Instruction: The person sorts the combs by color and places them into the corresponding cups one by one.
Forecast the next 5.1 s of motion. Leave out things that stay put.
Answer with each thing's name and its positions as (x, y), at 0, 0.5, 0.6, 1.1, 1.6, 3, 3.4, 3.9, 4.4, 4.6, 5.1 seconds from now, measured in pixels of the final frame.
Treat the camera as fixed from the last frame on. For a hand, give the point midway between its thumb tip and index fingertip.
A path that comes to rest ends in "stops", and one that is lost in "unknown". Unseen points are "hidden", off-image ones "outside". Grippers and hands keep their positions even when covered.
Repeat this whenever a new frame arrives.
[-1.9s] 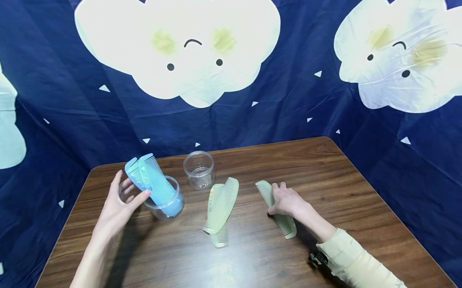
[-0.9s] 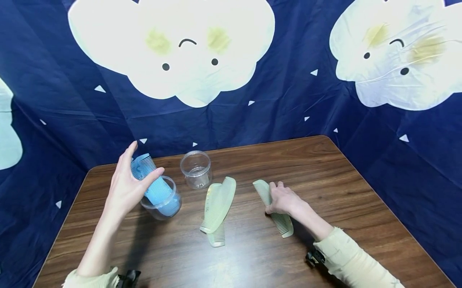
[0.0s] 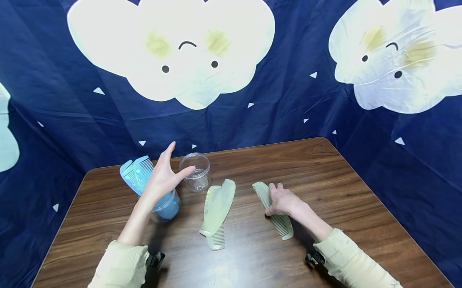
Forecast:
clear plastic cup: (196, 172) (196, 172) (196, 172) (196, 172) (196, 172) (203, 186) (204, 189) stops
pale green comb: (273, 210) (273, 210) (273, 210) (273, 210) (273, 210) (273, 209) (270, 200) (260, 182) (245, 165) (233, 160) (211, 155)
left hand: (176, 153) (182, 158) (184, 158) (187, 162) (187, 163) (193, 178) (194, 182) (196, 185) stops
right hand: (263, 206) (262, 204) (262, 204) (263, 205) (262, 204) (264, 203) (262, 193) (254, 174) (239, 158) (227, 153) (203, 149)

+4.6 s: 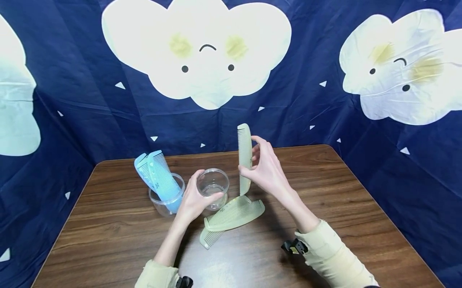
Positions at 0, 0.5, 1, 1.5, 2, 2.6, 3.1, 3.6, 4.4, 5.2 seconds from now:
pale green comb: (245, 158) (223, 153) (214, 158) (211, 166) (206, 176) stops
right hand: (240, 152) (217, 146) (208, 153) (205, 163) (211, 167) (227, 177) (231, 189) (230, 202) (228, 215) (228, 221)

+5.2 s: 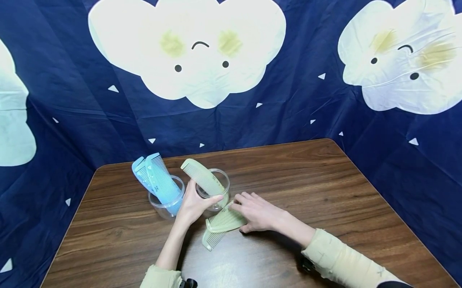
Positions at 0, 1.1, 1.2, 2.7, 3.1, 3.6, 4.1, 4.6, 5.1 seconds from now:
pale green comb: (235, 218) (236, 219) (236, 219) (230, 192) (227, 182) (219, 172) (209, 164) (203, 161) (204, 165)
right hand: (229, 221) (231, 222) (231, 222) (228, 194) (224, 185) (214, 177) (201, 168) (196, 165) (197, 166)

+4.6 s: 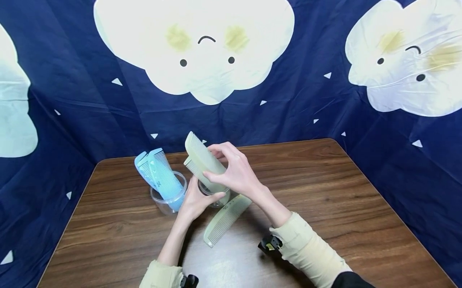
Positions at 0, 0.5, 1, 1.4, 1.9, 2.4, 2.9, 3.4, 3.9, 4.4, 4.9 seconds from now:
pale green comb: (207, 158) (207, 162) (209, 167) (210, 172) stops
right hand: (200, 162) (200, 164) (200, 168) (202, 169) (209, 170) (217, 178) (222, 189) (223, 209) (220, 220) stops

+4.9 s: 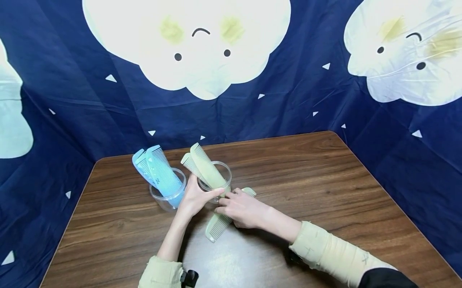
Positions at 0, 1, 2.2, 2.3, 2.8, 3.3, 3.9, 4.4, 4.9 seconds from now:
pale green comb: (229, 214) (231, 216) (235, 208) (235, 205) (232, 192) (230, 178) (226, 165) (220, 157) (212, 151)
right hand: (219, 215) (223, 218) (228, 207) (228, 205) (227, 194) (225, 180) (221, 167) (215, 156) (207, 150)

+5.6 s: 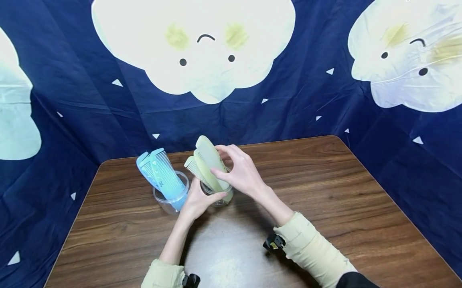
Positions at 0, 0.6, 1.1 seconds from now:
pale green comb: (214, 162) (212, 173) (212, 173)
right hand: (207, 159) (211, 160) (218, 161)

